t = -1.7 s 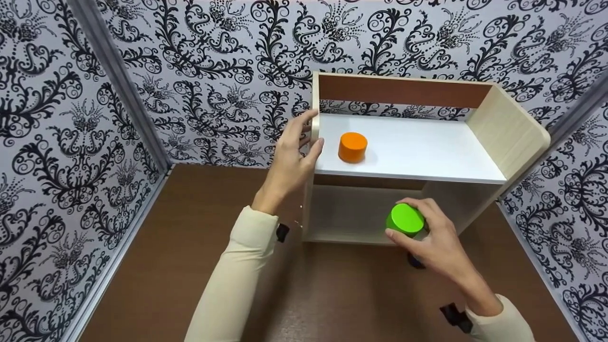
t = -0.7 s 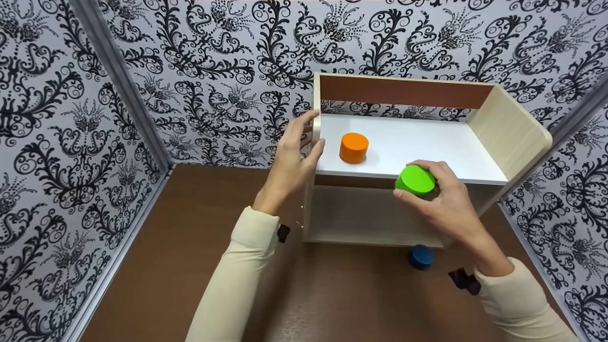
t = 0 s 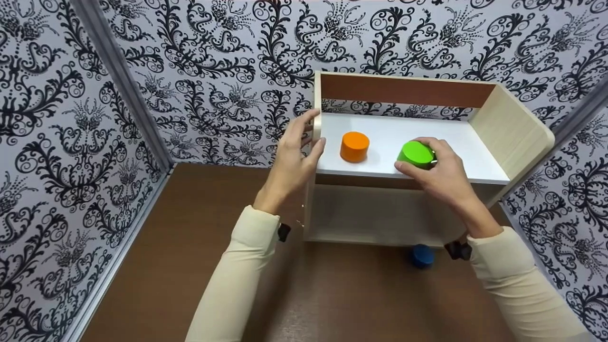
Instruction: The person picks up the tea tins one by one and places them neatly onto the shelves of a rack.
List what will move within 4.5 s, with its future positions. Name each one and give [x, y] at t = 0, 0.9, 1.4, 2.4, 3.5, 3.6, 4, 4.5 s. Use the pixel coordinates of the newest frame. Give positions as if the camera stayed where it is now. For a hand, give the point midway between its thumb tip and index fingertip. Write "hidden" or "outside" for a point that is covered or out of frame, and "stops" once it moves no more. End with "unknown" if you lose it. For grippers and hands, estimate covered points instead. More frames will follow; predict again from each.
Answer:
right hand: [406, 156] [402, 146] [399, 147] [399, 149] [412, 149] [415, 150] [429, 153] [442, 167]

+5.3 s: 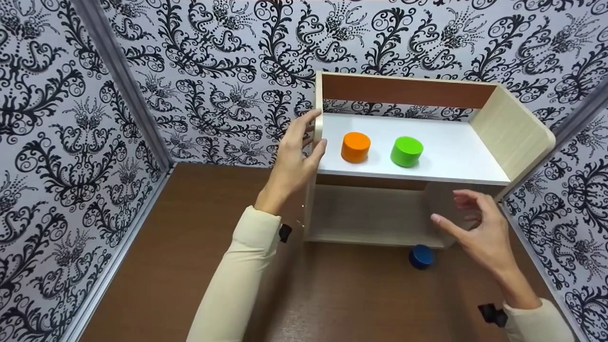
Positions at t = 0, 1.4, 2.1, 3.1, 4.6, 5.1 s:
right hand: [447, 208] [430, 253] [423, 257] [420, 257] stops

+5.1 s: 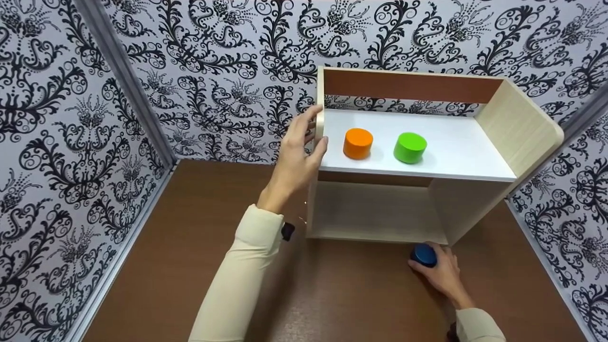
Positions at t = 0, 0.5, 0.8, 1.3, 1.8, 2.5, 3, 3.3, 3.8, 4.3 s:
blue round tea tin: [424, 256] [425, 256] [429, 257] [436, 250] [442, 242] [451, 229] [462, 216] [471, 207] [475, 188] [479, 166]
right hand: [420, 255] [421, 255] [425, 254] [430, 248] [434, 241] [441, 228] [452, 215] [458, 206] [465, 187] [472, 165]

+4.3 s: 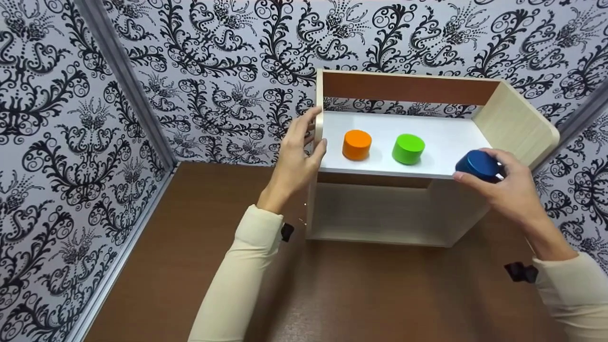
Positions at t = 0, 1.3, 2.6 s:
blue round tea tin: [477, 166] [466, 151] [460, 152]
right hand: [469, 166] [458, 150] [455, 150]

